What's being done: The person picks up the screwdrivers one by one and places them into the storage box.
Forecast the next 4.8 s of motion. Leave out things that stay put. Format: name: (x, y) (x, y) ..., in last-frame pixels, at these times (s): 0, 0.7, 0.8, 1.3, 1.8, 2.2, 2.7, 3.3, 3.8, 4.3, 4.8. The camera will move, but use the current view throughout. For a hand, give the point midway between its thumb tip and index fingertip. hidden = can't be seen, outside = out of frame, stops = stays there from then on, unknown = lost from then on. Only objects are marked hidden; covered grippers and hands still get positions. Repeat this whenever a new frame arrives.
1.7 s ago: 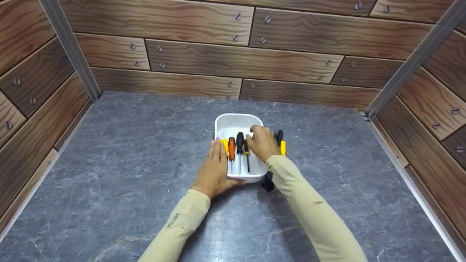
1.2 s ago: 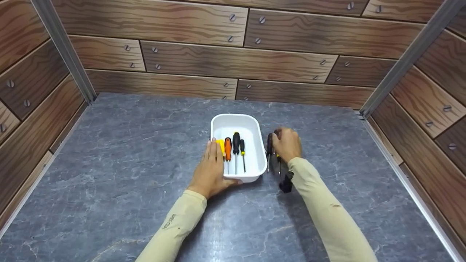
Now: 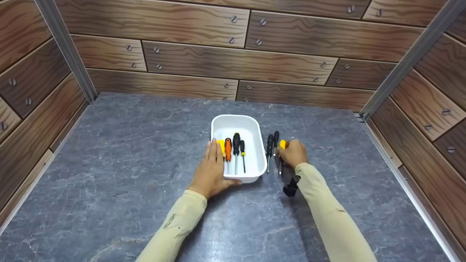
yellow-handled screwdriver with black collar: (282, 153) (262, 134) (257, 135) (248, 143) (246, 147) (247, 160) hidden hidden (246, 153) stops
right hand: (286, 152) (267, 132) (263, 132) (255, 141) (254, 146) (253, 148) (251, 149) (251, 149) (266, 128) (284, 137) (283, 144)

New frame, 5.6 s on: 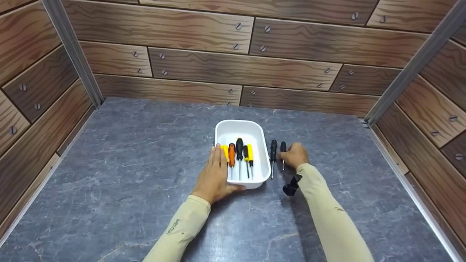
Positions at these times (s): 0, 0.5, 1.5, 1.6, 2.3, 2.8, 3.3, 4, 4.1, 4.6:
small black screwdriver: (283, 153) (273, 137) hidden hidden hidden hidden hidden (256, 156) stops
right hand: (289, 158) (278, 142) (259, 155) (259, 155) (257, 158) (257, 159) (259, 154) (281, 139) (282, 142) (279, 153)

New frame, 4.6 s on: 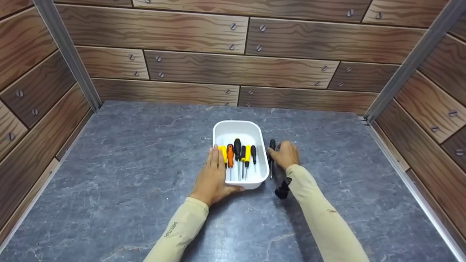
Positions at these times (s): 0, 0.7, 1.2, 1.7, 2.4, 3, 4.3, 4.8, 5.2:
large black screwdriver: (272, 154) (274, 156) (278, 140) (254, 135) (227, 151) (226, 154) stops
right hand: (278, 152) (278, 156) (284, 139) (261, 134) (235, 154) (233, 156) (251, 132) (274, 137) (271, 147)

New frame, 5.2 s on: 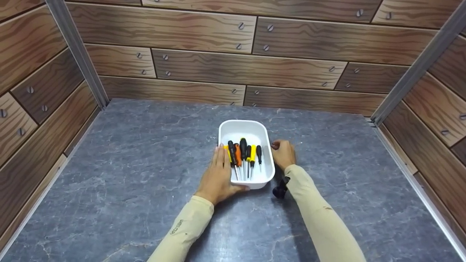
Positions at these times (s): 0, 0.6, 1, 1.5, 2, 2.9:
slim black screwdriver: hidden hidden (274, 150) (284, 138) (260, 130) (244, 154)
right hand: (276, 148) (275, 148) (278, 154) (288, 146) (265, 140) (250, 161)

